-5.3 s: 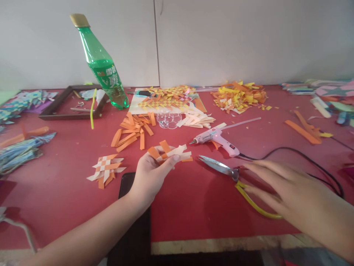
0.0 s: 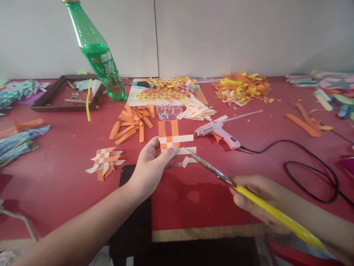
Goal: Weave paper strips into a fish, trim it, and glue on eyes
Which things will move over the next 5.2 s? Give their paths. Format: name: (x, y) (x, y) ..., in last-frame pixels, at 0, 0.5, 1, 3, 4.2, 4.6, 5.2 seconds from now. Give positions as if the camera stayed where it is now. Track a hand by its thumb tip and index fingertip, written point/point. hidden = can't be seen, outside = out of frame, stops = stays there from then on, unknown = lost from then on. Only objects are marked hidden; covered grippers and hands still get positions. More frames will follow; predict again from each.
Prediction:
orange and cream woven paper fish: (169, 143) (169, 142) (168, 141) (177, 145) (174, 143) stops
left hand: (178, 144)/(175, 142) (178, 144)/(175, 141) (176, 144)/(173, 143) (175, 143)/(167, 148) (172, 140)/(164, 146) stops

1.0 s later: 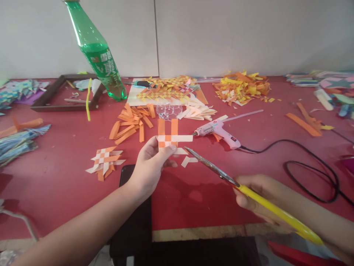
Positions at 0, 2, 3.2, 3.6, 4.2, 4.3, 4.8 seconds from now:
orange and cream woven paper fish: (168, 141) (177, 145) (174, 143) stops
left hand: (176, 144)/(173, 143) (175, 142)/(167, 148) (172, 140)/(164, 146) stops

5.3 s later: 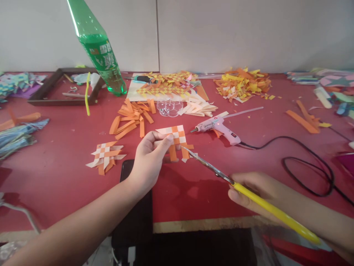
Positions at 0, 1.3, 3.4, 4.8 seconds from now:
orange and cream woven paper fish: (175, 137) (175, 137) (176, 146) (177, 148)
left hand: (173, 134)/(164, 140) (174, 135)/(165, 141) (183, 141)/(171, 148) (185, 144)/(171, 151)

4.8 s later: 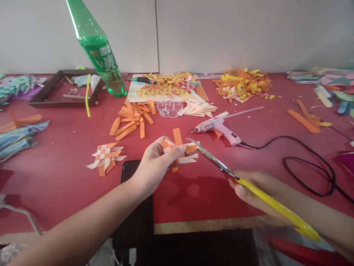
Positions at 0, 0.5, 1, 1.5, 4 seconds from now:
orange and cream woven paper fish: (178, 149) (178, 149) (178, 149) (176, 149) (183, 140)
left hand: (186, 145)/(172, 152) (185, 145)/(173, 150) (184, 145)/(172, 151) (185, 143)/(181, 147) (184, 144)/(181, 140)

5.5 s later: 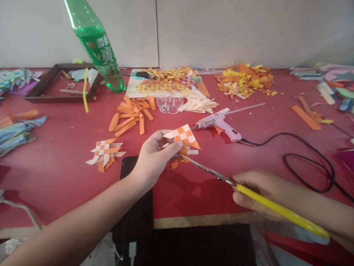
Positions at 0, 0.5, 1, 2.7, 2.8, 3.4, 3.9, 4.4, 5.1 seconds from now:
orange and cream woven paper fish: (183, 137) (183, 137) (166, 127) (174, 135) (174, 135) (153, 121) (150, 119) (154, 121) (156, 122)
scissors with yellow and red handles: hidden hidden (243, 184) hidden (265, 157) stops
bunch of mostly orange paper offcuts: (179, 160) (179, 160) (179, 160) (179, 160) (179, 160) (177, 155) (171, 152) (181, 154) (185, 164)
left hand: (183, 140)/(178, 137) (182, 140)/(177, 137) (171, 128)/(166, 139) (176, 136)/(176, 142) (176, 136)/(176, 141) (155, 123)/(156, 129) (151, 121)/(154, 131) (155, 122)/(157, 132) (159, 123)/(159, 133)

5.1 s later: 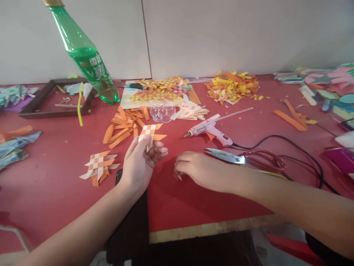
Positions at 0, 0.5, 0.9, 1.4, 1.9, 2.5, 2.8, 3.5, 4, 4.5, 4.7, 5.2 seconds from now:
orange and cream woven paper fish: (148, 133) (148, 133) (149, 134) (148, 134) (149, 133) (150, 134) (151, 134) (151, 134) (151, 135) (166, 140) (172, 140) (176, 143)
bunch of mostly orange paper offcuts: (178, 174) (196, 141) hidden hidden hidden hidden hidden hidden hidden hidden hidden hidden
bunch of mostly cream paper offcuts: (184, 171) (184, 171) (184, 171) (184, 171) (179, 173) (184, 173) (181, 178) (182, 179) (183, 181) (231, 89) (240, 86) hidden
left hand: (151, 134)/(151, 144) (151, 135)/(151, 142) (152, 134)/(151, 143) (150, 135)/(151, 143) (151, 135)/(151, 144) (151, 136)/(150, 145) (152, 136)/(153, 143) (153, 135)/(154, 143) (154, 136)/(153, 145) (168, 143)/(162, 144) (169, 143)/(167, 142) (175, 146)/(169, 149)
right hand: (184, 169)/(180, 181) (196, 138)/(193, 140) unknown

